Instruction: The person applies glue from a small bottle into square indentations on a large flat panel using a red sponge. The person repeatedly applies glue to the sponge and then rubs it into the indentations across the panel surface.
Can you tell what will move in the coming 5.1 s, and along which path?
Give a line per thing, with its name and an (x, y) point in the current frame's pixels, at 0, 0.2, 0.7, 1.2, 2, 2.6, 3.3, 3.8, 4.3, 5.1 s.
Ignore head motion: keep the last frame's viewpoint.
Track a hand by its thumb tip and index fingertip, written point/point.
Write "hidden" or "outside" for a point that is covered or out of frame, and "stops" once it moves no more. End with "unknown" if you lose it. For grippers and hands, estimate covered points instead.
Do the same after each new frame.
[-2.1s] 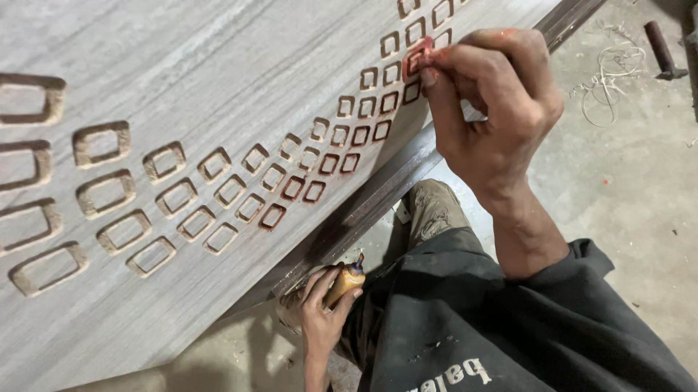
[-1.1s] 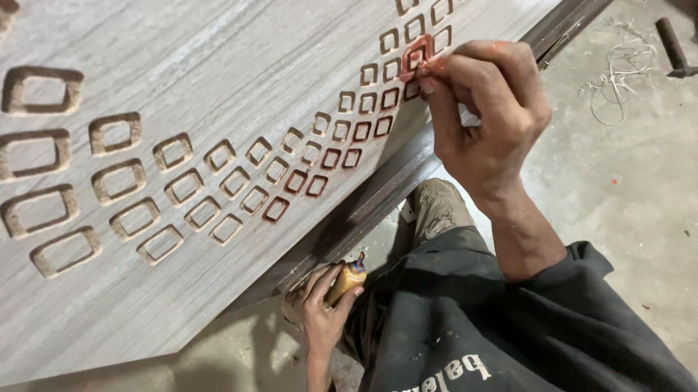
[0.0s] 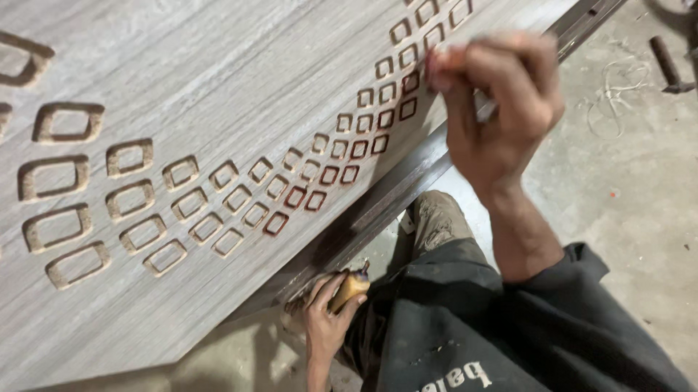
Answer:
small yellow glue bottle: (350, 289) (351, 288) (351, 289) (349, 288) (351, 289) (348, 285) (345, 288) (348, 285) (352, 288) (375, 288)
red sponge: (435, 68) (408, 105) (427, 56) (435, 54) (423, 69) (438, 62) (438, 62) (421, 72) (441, 66) (453, 80)
left hand: (362, 297)/(343, 275) (363, 296)/(344, 273) (361, 298)/(343, 272) (360, 297)/(341, 272) (361, 295)/(342, 274) (359, 294)/(340, 273) (356, 294)/(338, 271) (360, 294)/(342, 272) (360, 295)/(344, 271) (390, 297)/(367, 270)
right hand: (417, 69)/(418, 70) (421, 88)/(423, 87) (439, 59)/(448, 54) (444, 58)/(449, 54) (411, 90)/(425, 76) (428, 71)/(432, 65) (444, 67)/(451, 64) (413, 85)/(424, 80) (434, 67)/(444, 62) (447, 92)/(470, 68)

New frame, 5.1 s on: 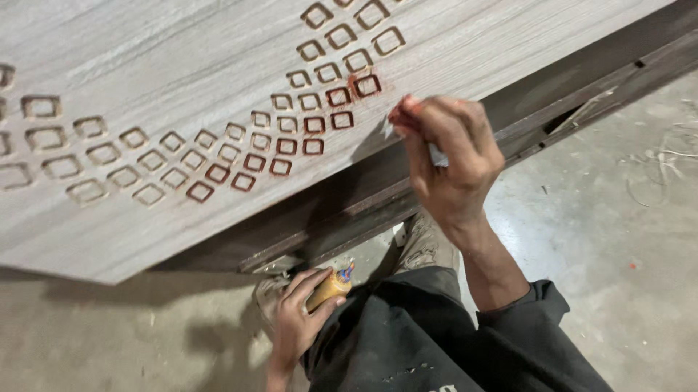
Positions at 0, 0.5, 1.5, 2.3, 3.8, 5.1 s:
small yellow glue bottle: (330, 289) (341, 316) (324, 334) (323, 338) (323, 326) (348, 280)
red sponge: (404, 113) (338, 93) (276, 168) (362, 88) (407, 229) (380, 268)
left hand: (342, 301)/(328, 271) (354, 324)/(335, 296) (335, 343)/(319, 314) (336, 349)/(319, 321) (338, 336)/(318, 307) (352, 299)/(344, 266)
right hand: (400, 123)/(416, 106) (329, 99)/(338, 88) (286, 156)/(278, 143) (364, 94)/(373, 77) (412, 229)/(406, 213) (388, 267)/(375, 254)

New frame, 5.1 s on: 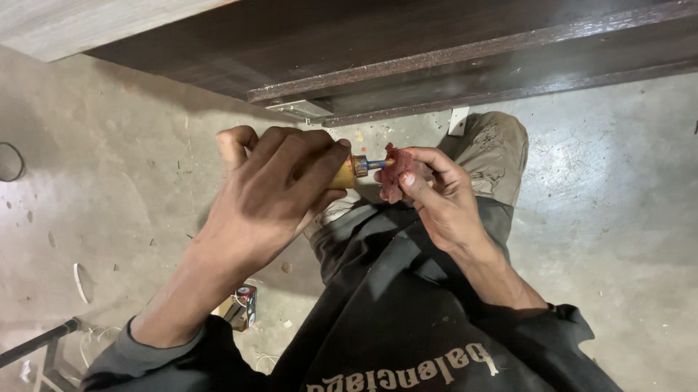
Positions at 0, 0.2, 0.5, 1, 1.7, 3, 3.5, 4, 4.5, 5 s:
small yellow glue bottle: (341, 172) (342, 171) (344, 171) (347, 171) (309, 189) stops
red sponge: (397, 173) (394, 173) (393, 175) (393, 180) (437, 104) outside outside outside outside outside
left hand: (339, 198)/(342, 150) (341, 189)/(342, 146) (339, 191)/(343, 151) (342, 190)/(347, 150) (330, 211)/(316, 164) (317, 199)/(313, 164) (320, 203)/(316, 170) stops
right hand: (406, 176)/(397, 154) (405, 179)/(396, 159) (404, 182)/(396, 160) (406, 181)/(397, 163) (439, 128)/(457, 76) outside outside outside outside outside

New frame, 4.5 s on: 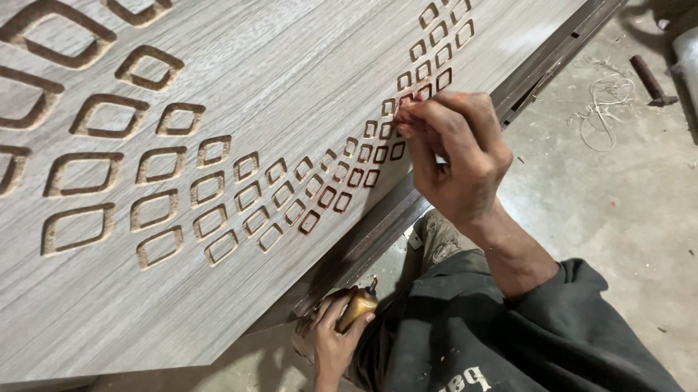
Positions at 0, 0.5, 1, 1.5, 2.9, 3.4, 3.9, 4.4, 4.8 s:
red sponge: (405, 112) (412, 105) (404, 111) (406, 99) (393, 106) (393, 92) (392, 102) (397, 108) (398, 110)
right hand: (408, 123)/(421, 110) (416, 109)/(427, 99) (407, 119)/(418, 105) (403, 99)/(415, 92) (395, 113)/(404, 101) (403, 97)/(411, 87) (398, 108)/(410, 94) (393, 122)/(406, 108) (394, 111)/(407, 97)

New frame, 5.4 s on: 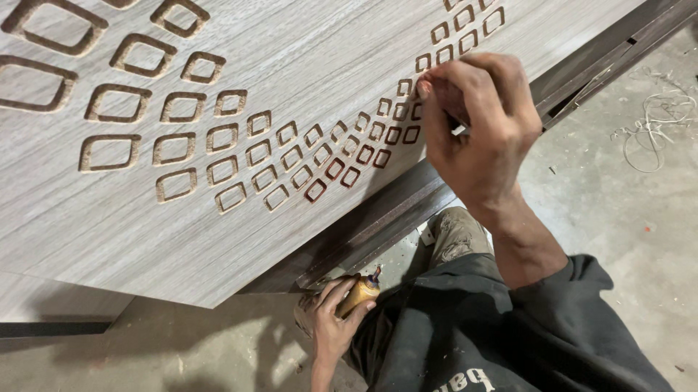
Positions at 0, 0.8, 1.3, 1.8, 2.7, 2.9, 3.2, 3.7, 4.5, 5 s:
small yellow glue bottle: (361, 294) (358, 277) (424, 246) (439, 242) (384, 266) (380, 273) (376, 276) (375, 270) (375, 275) (371, 275)
red sponge: (425, 83) (437, 210) (435, 243) (443, 244) (443, 205) (441, 142) (421, 102) (415, 114) (411, 119) (413, 126)
left hand: (373, 302)/(353, 279) (377, 299)/(354, 259) (415, 260)/(418, 235) (431, 252)/(436, 225) (404, 280)/(377, 250) (399, 287)/(373, 258) (393, 288)/(369, 263) (389, 277)/(373, 253) (388, 285)/(372, 261) (382, 282)/(365, 258)
right hand: (427, 85)/(438, 75) (448, 216)/(438, 200) (448, 239)/(434, 228) (456, 242)/(438, 229) (451, 210)/(443, 187) (443, 159)/(452, 138) (415, 114)/(432, 98) (409, 113)/(421, 100) (402, 125)/(421, 109) (406, 131)/(423, 115)

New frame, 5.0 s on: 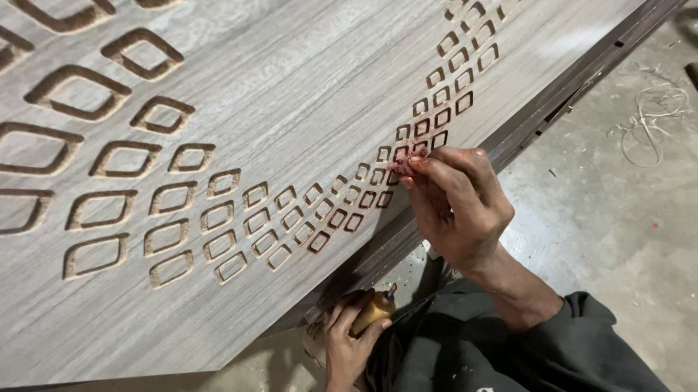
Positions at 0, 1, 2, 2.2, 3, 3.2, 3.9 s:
red sponge: (406, 167) (407, 164) (425, 149) (399, 170) (404, 131) stops
right hand: (399, 170)/(415, 156) (401, 168)/(417, 158) (405, 152)/(417, 139) (397, 169)/(407, 155) (392, 142)/(408, 126) (394, 137)/(416, 124) (393, 136)/(416, 123)

